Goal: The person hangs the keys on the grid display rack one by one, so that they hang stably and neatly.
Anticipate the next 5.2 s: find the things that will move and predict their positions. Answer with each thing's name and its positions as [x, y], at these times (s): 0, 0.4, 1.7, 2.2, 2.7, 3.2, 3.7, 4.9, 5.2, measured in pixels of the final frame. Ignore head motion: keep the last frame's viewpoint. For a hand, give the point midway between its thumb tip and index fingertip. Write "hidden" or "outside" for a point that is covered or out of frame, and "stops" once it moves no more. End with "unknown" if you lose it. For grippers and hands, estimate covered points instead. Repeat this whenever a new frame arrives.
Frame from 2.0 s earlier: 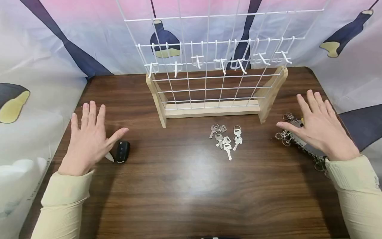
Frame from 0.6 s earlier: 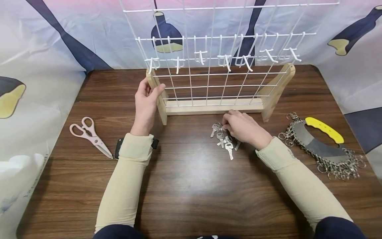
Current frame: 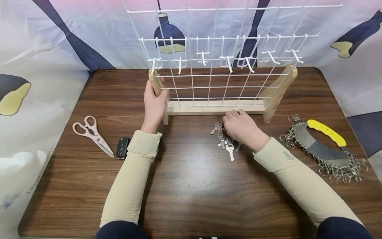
silver key with small ring: [215, 128] [216, 128] [192, 120] [164, 104] [154, 89] [155, 84] [155, 76] stops
small silver key: [217, 128] [217, 128] [217, 128] [217, 128] [217, 128] [217, 128] hidden [209, 122] [209, 122]
right hand: [224, 123] [225, 127] [193, 120] [164, 101] [151, 84] [153, 80] [170, 84] [217, 123] [217, 124]

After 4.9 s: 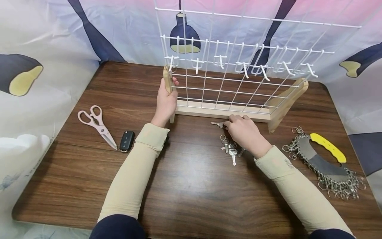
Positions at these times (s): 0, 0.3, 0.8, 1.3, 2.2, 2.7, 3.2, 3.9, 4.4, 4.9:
small silver key: [218, 124] [218, 124] [218, 124] [217, 122] [222, 123] [212, 122] [204, 104] [199, 88] [196, 83] [196, 83]
right hand: [223, 126] [223, 127] [221, 127] [222, 127] [223, 125] [209, 120] [201, 99] [197, 80] [194, 74] [194, 75]

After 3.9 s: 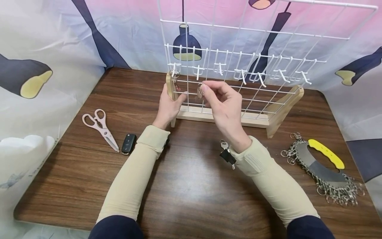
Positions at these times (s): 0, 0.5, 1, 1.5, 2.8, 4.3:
small silver key: [200, 93] [197, 88] [197, 88] [195, 89] [197, 81] [197, 81]
silver key: [224, 145] hidden hidden hidden [224, 148] [216, 115]
right hand: [197, 85] [195, 80] [195, 80] [195, 80] [218, 143] [214, 112]

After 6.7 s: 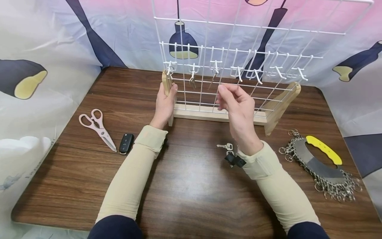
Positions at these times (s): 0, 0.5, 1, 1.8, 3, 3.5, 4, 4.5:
silver square-headed key: [226, 146] [226, 146] [226, 146] [226, 147] [224, 129] [232, 110] [233, 95] [236, 91]
right hand: [214, 88] [218, 130] [225, 147] [228, 146] [220, 128] [232, 103] [237, 88] [239, 82]

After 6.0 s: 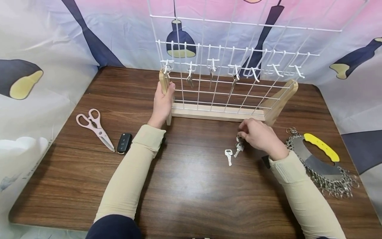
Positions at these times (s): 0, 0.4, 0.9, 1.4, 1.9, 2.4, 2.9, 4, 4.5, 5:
silver key with ring: [239, 141] [239, 141] [239, 142] [237, 143] [238, 138] [235, 134] [249, 108] [251, 91] stops
right hand: [236, 131] [237, 134] [239, 135] [240, 137] [237, 133] [241, 125] [254, 103] [258, 85] stops

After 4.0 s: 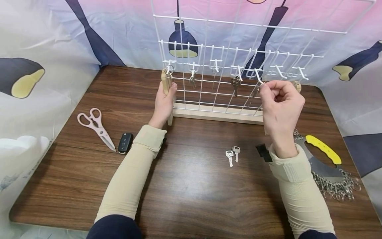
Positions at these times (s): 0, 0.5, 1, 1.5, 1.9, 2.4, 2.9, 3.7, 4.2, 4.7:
silver square-headed key: [237, 153] [237, 153] [237, 153] [237, 153] [237, 153] [237, 153] [236, 153] [237, 149] [242, 137] [256, 118]
right hand: [261, 86] [261, 85] [259, 85] [257, 96] [244, 117] [229, 147] [229, 149] [235, 144] [240, 133] [258, 113]

